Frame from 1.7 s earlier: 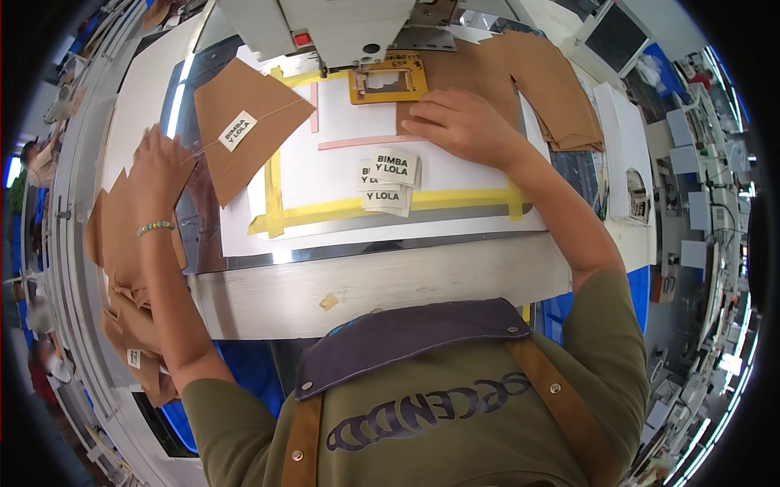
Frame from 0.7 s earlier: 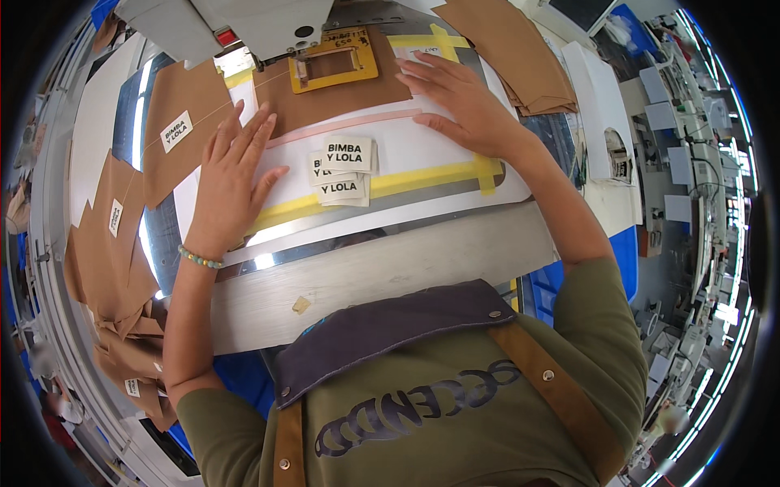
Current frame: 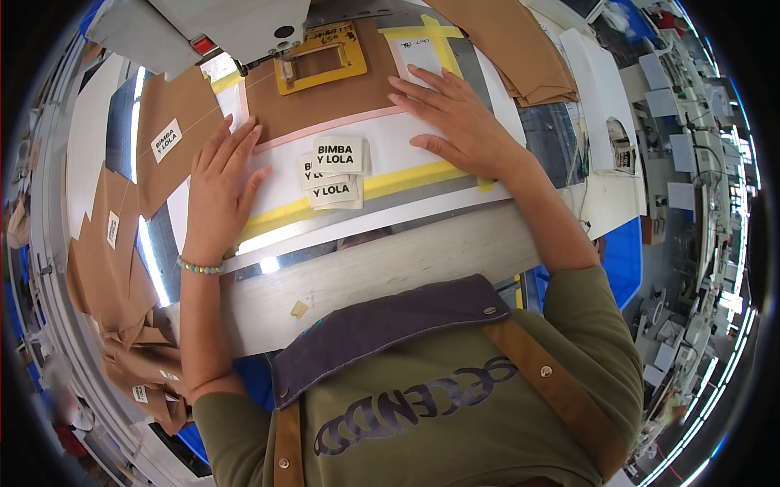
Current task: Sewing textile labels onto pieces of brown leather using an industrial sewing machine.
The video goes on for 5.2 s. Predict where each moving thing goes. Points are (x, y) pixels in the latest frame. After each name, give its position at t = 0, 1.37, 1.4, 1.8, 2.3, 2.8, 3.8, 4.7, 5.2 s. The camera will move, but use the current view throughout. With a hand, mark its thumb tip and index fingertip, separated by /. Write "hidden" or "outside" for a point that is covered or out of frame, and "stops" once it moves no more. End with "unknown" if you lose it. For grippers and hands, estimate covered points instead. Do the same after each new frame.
white BIMBA Y LOLA label: (336, 155) (335, 160) (334, 159) (328, 157) (324, 154) (320, 152) (318, 69) (310, 66) (304, 66)
left hand: (262, 170)/(256, 126) (269, 177)/(269, 133) (269, 178)/(269, 134) (271, 174)/(269, 129) (268, 182)/(273, 137) (274, 180)/(283, 138) (311, 126)/(310, 77) (281, 117)/(285, 83) unknown
right hand: (413, 142)/(395, 94) (371, 169)/(354, 151) (370, 171)/(352, 156) (373, 162)/(355, 156) (377, 165)/(355, 160) (362, 161)/(354, 162) (359, 70)/(340, 62) (346, 77)/(316, 76) (348, 73)/(313, 73)

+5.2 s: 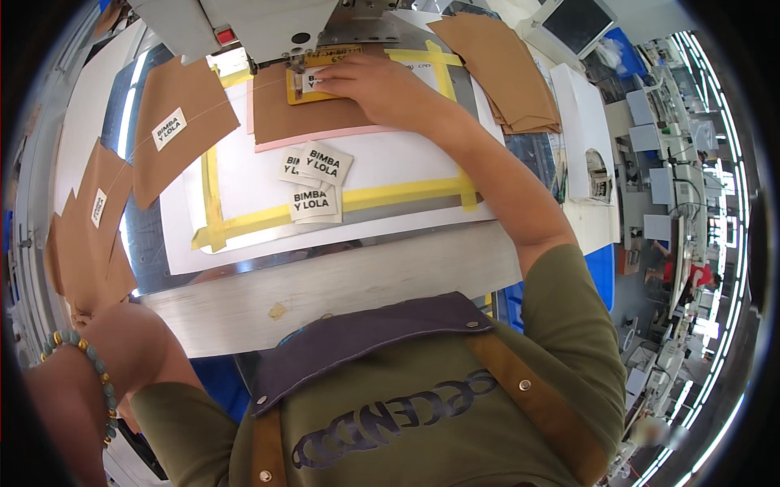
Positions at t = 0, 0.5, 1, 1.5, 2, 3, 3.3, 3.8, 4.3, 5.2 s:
brown leather piece: (322, 97) (322, 97) (322, 97) (322, 97) (322, 97) (322, 97) (322, 97) (327, 91) (305, 111) (176, 128)
brown leather piece: hidden hidden hidden hidden hidden (520, 83) (520, 83) (520, 83) (510, 82) (393, 87)
white BIMBA Y LOLA label: (316, 80) (308, 76) (298, 83) (298, 83) (298, 83) (298, 83) (298, 83) (306, 80) (289, 106) (169, 134)
right hand: (352, 92)/(320, 87) (347, 86)/(313, 78) (420, 86)/(399, 69) (467, 52)/(459, 42) (458, 54)/(451, 44) (457, 60)/(447, 51) (457, 60)/(448, 51) (516, 109)/(515, 89) (503, 114)/(507, 106) (317, 134)/(315, 128)

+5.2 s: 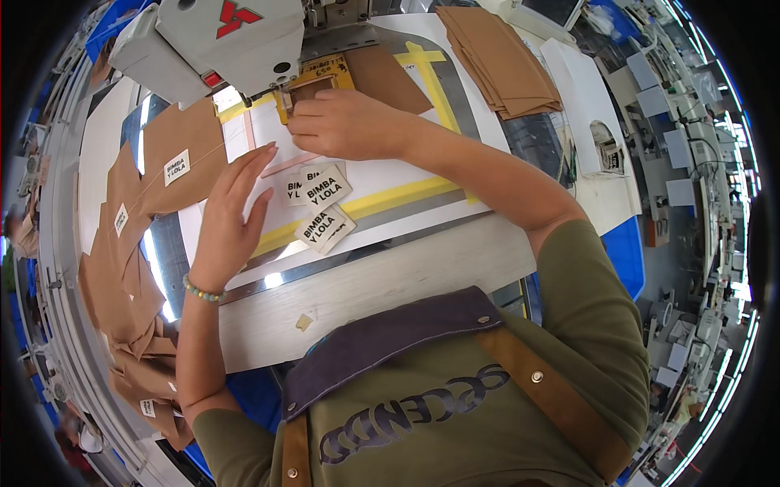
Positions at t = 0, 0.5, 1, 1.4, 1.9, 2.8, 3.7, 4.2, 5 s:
brown leather piece: (372, 88) (335, 103) (322, 109) stops
white BIMBA Y LOLA label: (325, 187) (325, 187) (325, 187) (325, 187) (325, 187) (325, 187) (325, 187) (325, 187) (307, 100)
left hand: (266, 194)/(275, 150) (300, 185)/(308, 137) (264, 195)/(265, 156) (272, 188)/(267, 145) (274, 196)/(274, 154) (268, 195)/(269, 157) (264, 195)/(274, 161) (260, 193)/(271, 160) (285, 171)/(292, 130)
right hand: (313, 145)/(310, 139) (403, 110)/(396, 93) (404, 143)/(386, 109) (397, 167)/(379, 125) (398, 153)/(385, 112) (401, 162)/(385, 122) (401, 159)/(384, 121) (393, 158)/(381, 126) (340, 105)/(332, 100)

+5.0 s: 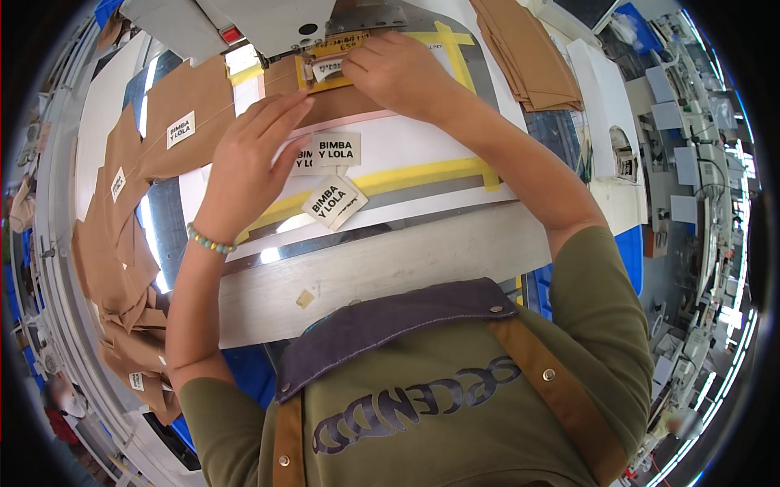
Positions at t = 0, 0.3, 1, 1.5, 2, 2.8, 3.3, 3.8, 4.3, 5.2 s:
white BIMBA Y LOLA label: (329, 68) (334, 70) (328, 64) (333, 67) (334, 60) (359, 45) stops
left hand: (299, 141)/(311, 98) (321, 126)/(323, 78) (311, 111)/(315, 81) (291, 122)/(298, 91) (280, 114)/(285, 86) (271, 116)/(280, 80) (302, 114)/(313, 77) (311, 102)/(319, 77) (313, 102)/(325, 74) (258, 114)/(257, 89)
right hand: (362, 77)/(355, 72) (355, 91)/(355, 75) (338, 102)/(331, 77) (336, 102)/(328, 79) (334, 99)/(323, 75) outside (499, 10)/(501, 1) (511, 42)/(509, 33) (551, 36)/(542, 29) (561, 19)/(575, 25)

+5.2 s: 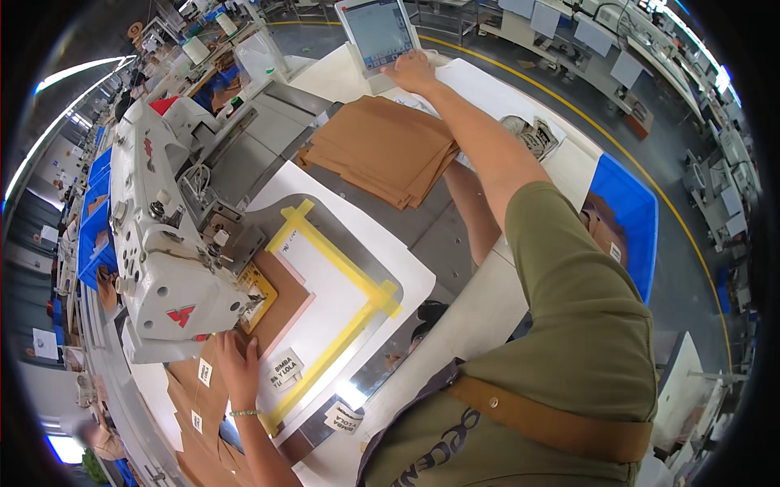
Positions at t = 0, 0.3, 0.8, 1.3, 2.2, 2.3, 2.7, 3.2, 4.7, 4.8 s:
brown leather piece: (264, 304) (264, 304) (264, 304) (254, 333) (218, 368) stops
brown leather piece: (380, 146) (380, 146) (380, 146) (380, 146) (380, 146) (380, 146) (380, 146) (380, 146) (311, 235) (297, 249)
white BIMBA Y LOLA label: (205, 371) (205, 371) (205, 371) (253, 334) (217, 369) stops
small stack of white labels: (344, 418) (344, 418) (344, 418) (344, 418) (343, 412) (345, 409) (298, 372) (284, 368) hidden hidden
left hand: (251, 342)/(238, 326) (251, 357)/(232, 335) (268, 349)/(249, 322) (239, 366)/(238, 364) (348, 413)/(325, 400) (348, 410)/(331, 404) (302, 370)/(290, 357) (278, 358)/(283, 349) (299, 329)/(288, 307) (299, 323)/(290, 307)
right hand: (380, 73)/(395, 61) (372, 73)/(389, 64) (360, 82)/(367, 71) (349, 224)/(336, 213) (354, 334)/(342, 329) (354, 333)/(344, 328) (354, 320)/(346, 314) (356, 307)/(346, 303) (321, 293)/(312, 295) (314, 305)/(310, 307)

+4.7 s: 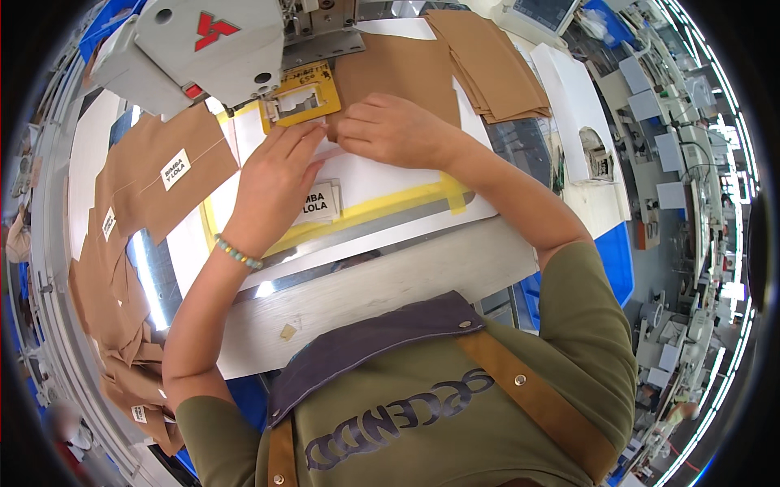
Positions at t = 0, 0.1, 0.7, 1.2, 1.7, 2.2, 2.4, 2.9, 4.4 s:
brown leather piece: (396, 83) (375, 84) (302, 116) (304, 120) (300, 119) (305, 121) stops
white BIMBA Y LOLA label: (317, 202) (317, 202) (317, 202) (317, 202) (317, 202) (317, 202) (317, 202) (317, 202) (287, 113)
left hand: (313, 165)/(323, 131) (313, 159)/(321, 134) (236, 182)/(245, 151) (247, 205)/(250, 170) (250, 205)/(249, 166) (256, 200)/(252, 161) (254, 203)/(250, 167) (251, 204)/(251, 168) (286, 169)/(282, 127)
right hand: (360, 143)/(350, 139) (347, 149)/(341, 149) (382, 164)/(368, 122) (392, 158)/(378, 113) (384, 172)/(371, 128) (387, 168)/(368, 122) (383, 174)/(363, 133) (385, 173)/(371, 134) (318, 116)/(313, 103)

